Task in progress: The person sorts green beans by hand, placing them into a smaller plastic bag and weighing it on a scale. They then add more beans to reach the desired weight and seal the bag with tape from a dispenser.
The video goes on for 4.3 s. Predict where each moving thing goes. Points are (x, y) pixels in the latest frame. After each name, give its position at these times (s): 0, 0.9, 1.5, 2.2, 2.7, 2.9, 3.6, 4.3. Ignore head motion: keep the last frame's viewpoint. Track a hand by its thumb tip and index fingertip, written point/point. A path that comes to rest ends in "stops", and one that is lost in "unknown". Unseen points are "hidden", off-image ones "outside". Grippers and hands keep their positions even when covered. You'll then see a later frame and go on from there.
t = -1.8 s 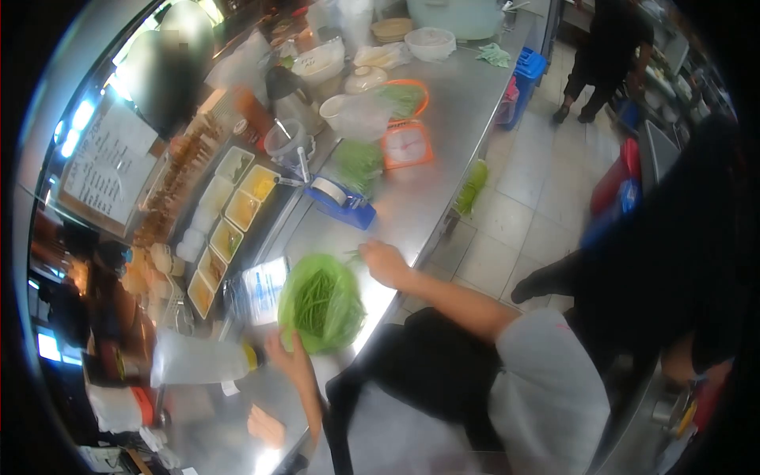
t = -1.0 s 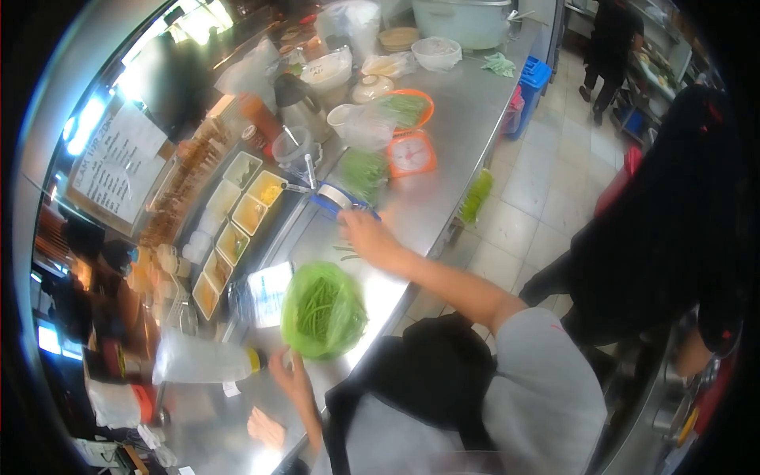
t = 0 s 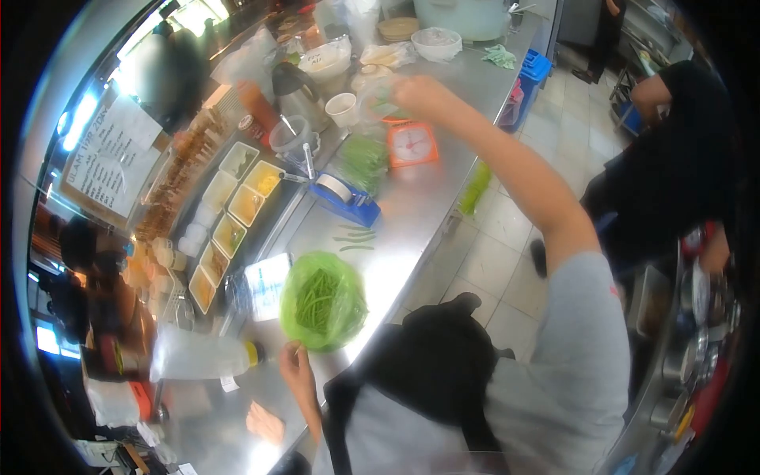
small clear plastic bag of green beans: (382, 101) (304, 132) (269, 389) (293, 385) (269, 384) (276, 385) (254, 391) (273, 375)
left hand: (301, 348)/(300, 344) (249, 335)/(230, 321) (256, 424)/(255, 429) (236, 394)/(243, 396) (231, 433)/(235, 437) (231, 420)/(231, 416) (237, 421)/(232, 419) (254, 390)/(250, 390)
right hand: (396, 113)/(393, 104) (268, 70)/(263, 71) (242, 379)/(239, 384) (288, 377)/(274, 383) (239, 363)/(237, 368) (240, 352)/(238, 359) (228, 358)/(224, 359) (258, 355)/(254, 354)

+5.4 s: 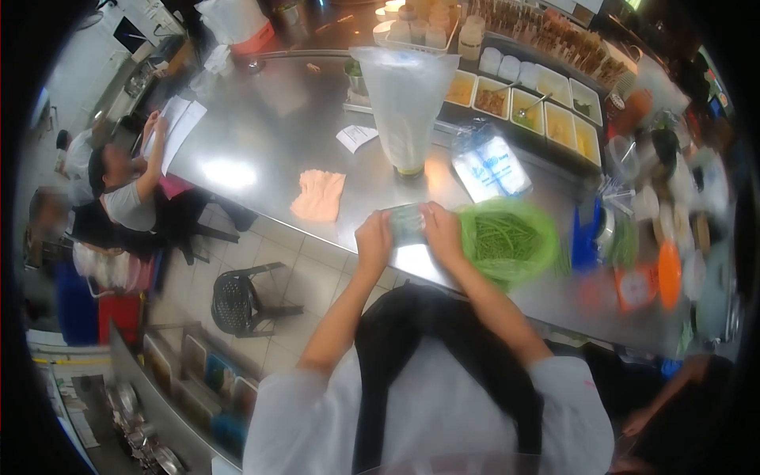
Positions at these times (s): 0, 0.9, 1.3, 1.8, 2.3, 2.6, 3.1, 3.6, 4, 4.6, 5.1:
small clear plastic bag of green beans: (406, 224) (449, 205) (485, 226) (493, 235) (533, 232) (549, 224) (577, 264) (631, 236) stops
peach cloth: (318, 195) (318, 195) (318, 195) (318, 195) (318, 195) (318, 195) (318, 195) (318, 195) (318, 195) (322, 195) (360, 212)
left hand: (389, 216)/(384, 222) (447, 211)/(428, 188) (478, 223)/(472, 203) (484, 232)/(481, 214) (531, 228)/(524, 209) (554, 226)/(541, 204) (549, 300)/(579, 287) (453, 258)/(455, 225) (429, 257)/(428, 234) (325, 203)/(321, 199) (361, 230)/(354, 218)
right hand: (424, 212)/(423, 216) (461, 202)/(463, 189) (610, 253)/(614, 256) (608, 255)/(604, 258) (596, 270)/(591, 268) (592, 274)/(588, 270) (585, 259)/(574, 243) (625, 224)/(642, 215) (625, 220)/(637, 218) (546, 228)/(543, 219) (418, 257)/(413, 247)

